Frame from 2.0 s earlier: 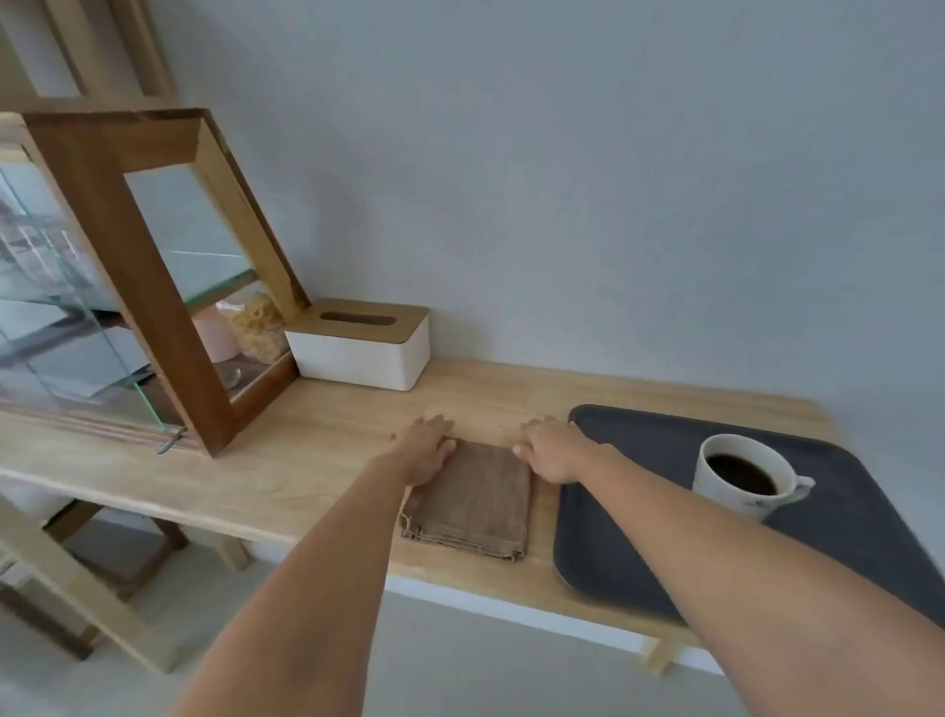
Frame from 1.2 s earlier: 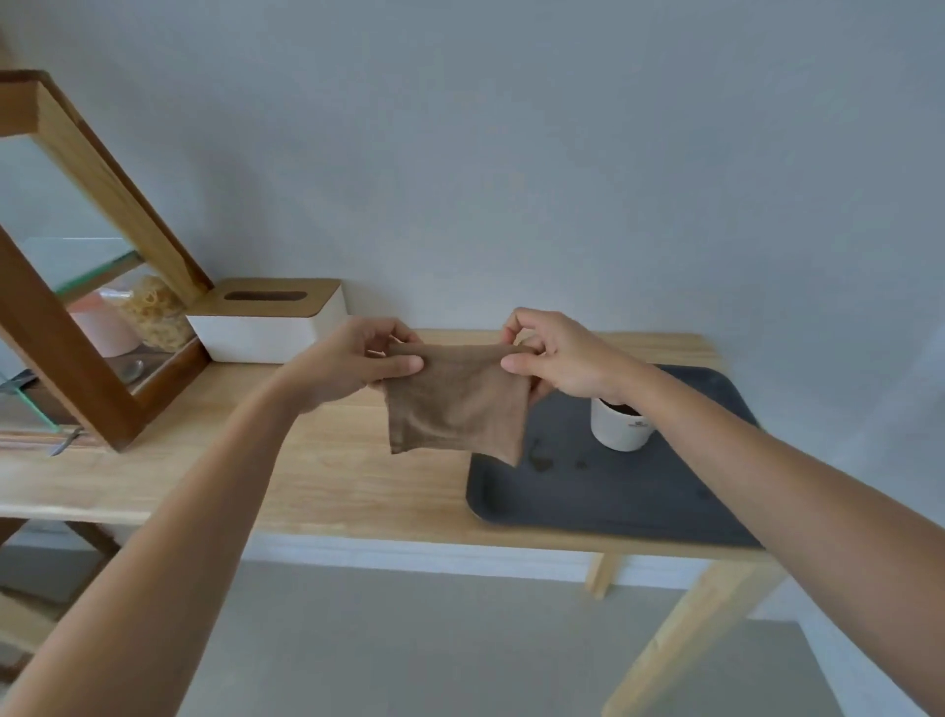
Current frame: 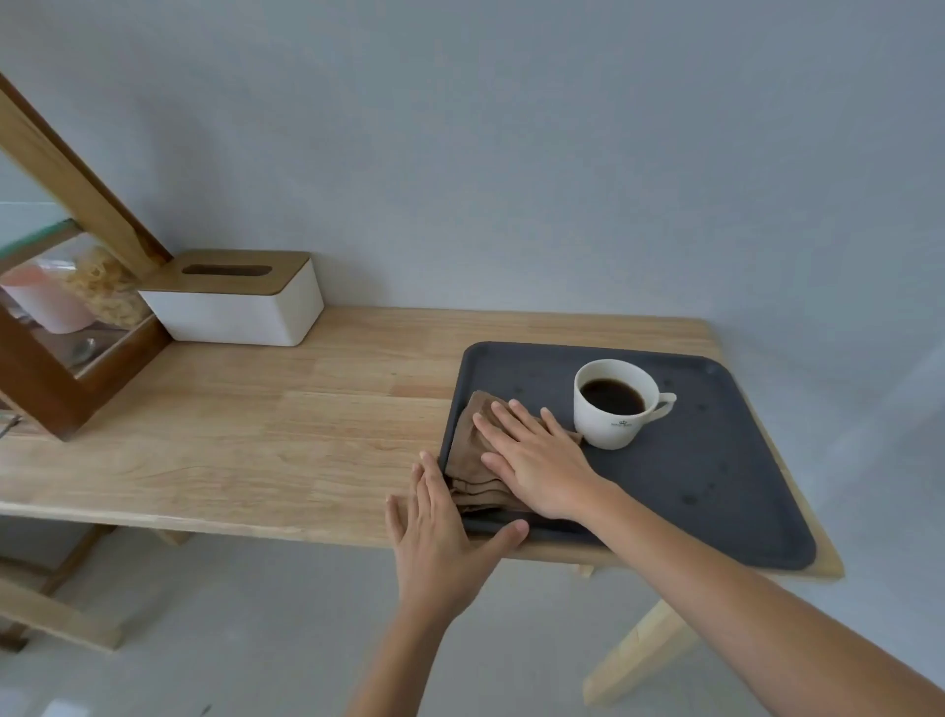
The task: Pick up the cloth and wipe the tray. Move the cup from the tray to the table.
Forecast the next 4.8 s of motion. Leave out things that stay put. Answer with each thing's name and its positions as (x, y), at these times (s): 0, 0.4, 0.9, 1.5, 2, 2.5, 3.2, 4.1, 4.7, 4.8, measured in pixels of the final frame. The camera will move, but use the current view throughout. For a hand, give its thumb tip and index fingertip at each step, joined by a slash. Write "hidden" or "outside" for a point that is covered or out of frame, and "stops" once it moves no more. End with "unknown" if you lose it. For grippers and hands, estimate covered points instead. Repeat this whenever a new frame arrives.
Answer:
brown cloth: (487, 452) (492, 382) (483, 426) (496, 428) (602, 497) (697, 504) (712, 509) stops
white coffee cup: (614, 404) (614, 404) (614, 404) (614, 404) (614, 404) (614, 404) (615, 404) (502, 344) stops
left hand: (523, 518)/(417, 448) (520, 518)/(419, 449) (522, 516)/(425, 447) (523, 519)/(426, 448) (521, 521)/(429, 450) (523, 521)/(433, 451) (626, 432)/(589, 384) (506, 359)/(482, 326) (520, 398)/(473, 357) (543, 439)/(495, 393)
right hand: (486, 451)/(478, 410) (492, 378)/(502, 351) (482, 431)/(495, 393) (503, 435)/(478, 400) (625, 496)/(577, 479) (724, 502)/(669, 483) (670, 401)/(650, 382) (548, 337)/(532, 329) (599, 359)/(584, 336) (650, 389)/(630, 370)

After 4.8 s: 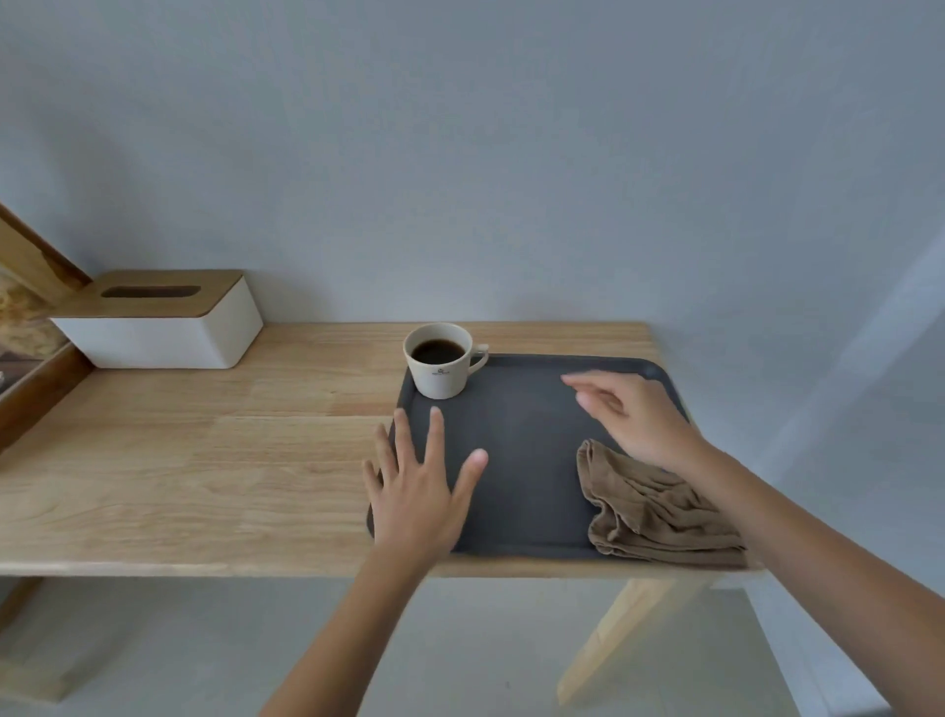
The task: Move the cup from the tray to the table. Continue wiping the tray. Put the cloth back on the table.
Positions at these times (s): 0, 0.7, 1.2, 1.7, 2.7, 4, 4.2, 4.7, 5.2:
brown cloth: (654, 509) (545, 436) (541, 435) (592, 395) (616, 395) (636, 478) (597, 444) (307, 394) (282, 496)
left hand: (476, 452)/(431, 408) (495, 494)/(467, 443) (497, 495)/(464, 442) (502, 502)/(467, 446) (502, 498)/(464, 444) (617, 425)/(592, 428) (550, 429)/(536, 402) (270, 359)/(272, 349) (269, 527)/(280, 437)
right hand: (580, 396)/(563, 377) (517, 434)/(509, 395) (523, 439)/(522, 396) (573, 391)/(582, 361) (603, 385)/(627, 364) (660, 425)/(670, 423) (613, 389)/(622, 380) (345, 344)/(355, 347) (304, 527)/(326, 443)

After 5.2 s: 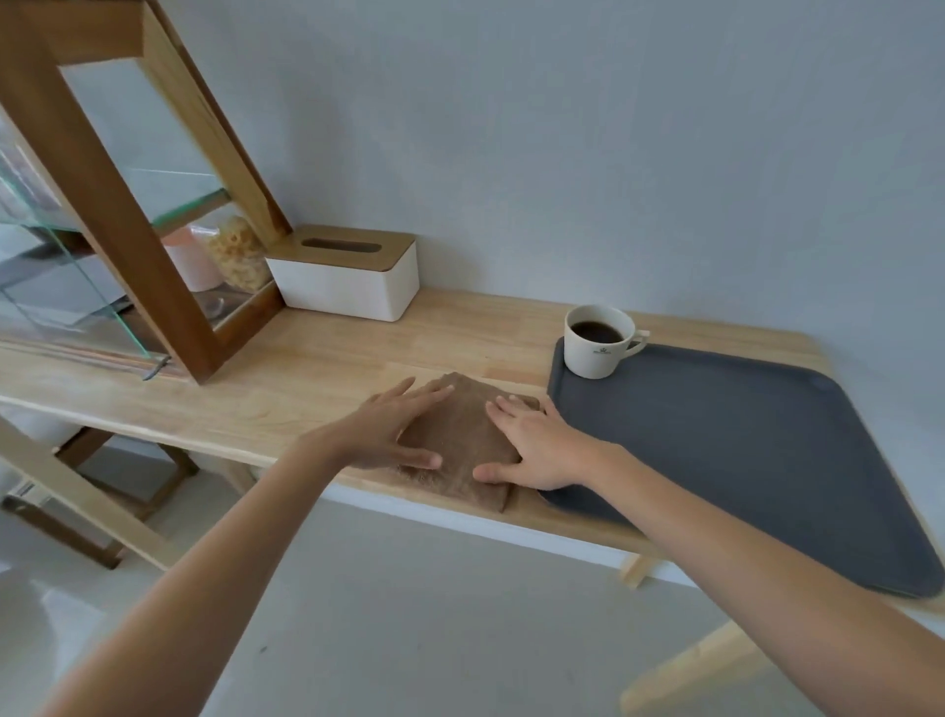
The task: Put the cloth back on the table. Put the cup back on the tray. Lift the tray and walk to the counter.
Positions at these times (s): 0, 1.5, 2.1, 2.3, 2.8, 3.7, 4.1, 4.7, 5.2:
white coffee cup: (598, 342) (669, 382) (716, 412) (712, 411) (712, 411) outside outside hidden hidden
dark gray tray: (727, 452) (727, 452) (727, 452) (727, 452) (706, 452) outside outside hidden hidden
left hand: (446, 464)/(452, 388) (636, 339)/(680, 358) (706, 382)/(751, 397) (690, 381)/(677, 380) (555, 405)/(559, 380) (784, 435)/(812, 407) outside outside outside
right hand: (475, 471)/(488, 401) (742, 356)/(702, 357) (799, 377)/(748, 379) (814, 390)/(772, 387) (879, 473)/(875, 437) outside unknown

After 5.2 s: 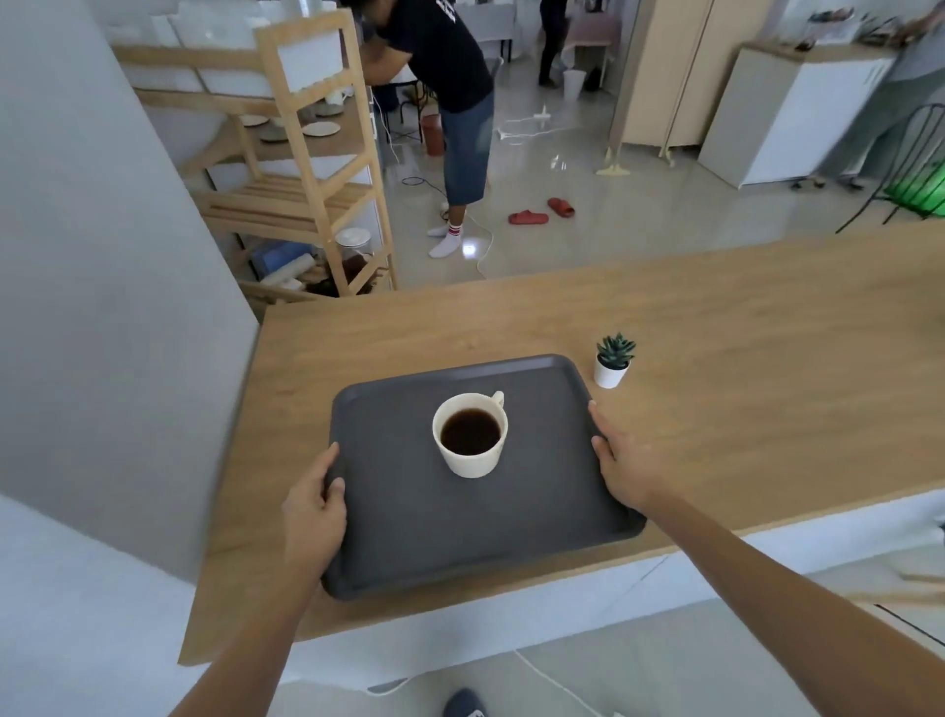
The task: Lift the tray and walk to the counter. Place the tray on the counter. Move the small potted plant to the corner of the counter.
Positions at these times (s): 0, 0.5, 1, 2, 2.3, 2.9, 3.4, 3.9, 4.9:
white coffee cup: (471, 435) (463, 406) (463, 385) stops
dark gray tray: (472, 472) (465, 439) (463, 419) stops
left hand: (335, 484)/(334, 445) (349, 444)/(348, 415) (354, 423)/(353, 399) (445, 395)/(422, 380) (448, 395)/(428, 375) (431, 380)/(429, 365) (380, 446)/(350, 428) (385, 446)/(351, 429) (596, 339)/(602, 353)
right hand: (597, 439)/(592, 402) (572, 412)/(568, 383) (568, 390)/(562, 362) (500, 355)/(483, 344) (505, 365)/(485, 354) (511, 386)/(500, 367) (564, 418)/(573, 393) (567, 416)/(573, 390) (642, 363)/(629, 358)

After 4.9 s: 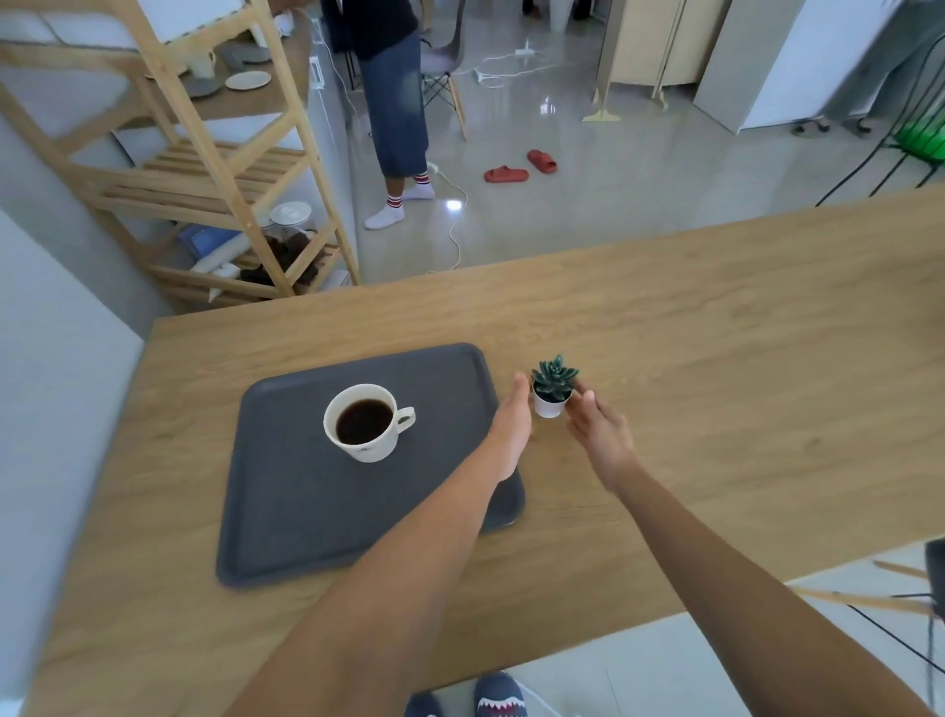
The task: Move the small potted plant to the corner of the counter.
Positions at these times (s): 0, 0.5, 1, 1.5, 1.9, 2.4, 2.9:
small succulent in white pot: (552, 387) (410, 270) (183, 305) (163, 312) stops
left hand: (524, 372)/(538, 380) (361, 250)/(396, 258) (126, 293)/(173, 294) (118, 303)/(152, 308) (133, 296)/(121, 301) (257, 539)/(224, 511) (330, 621)/(288, 574)
right hand: (583, 394)/(572, 383) (440, 261)/(424, 260) (198, 286)/(199, 292) (174, 292)/(186, 298) (252, 250)/(255, 264) (497, 416)/(491, 419) (486, 556)/(500, 503)

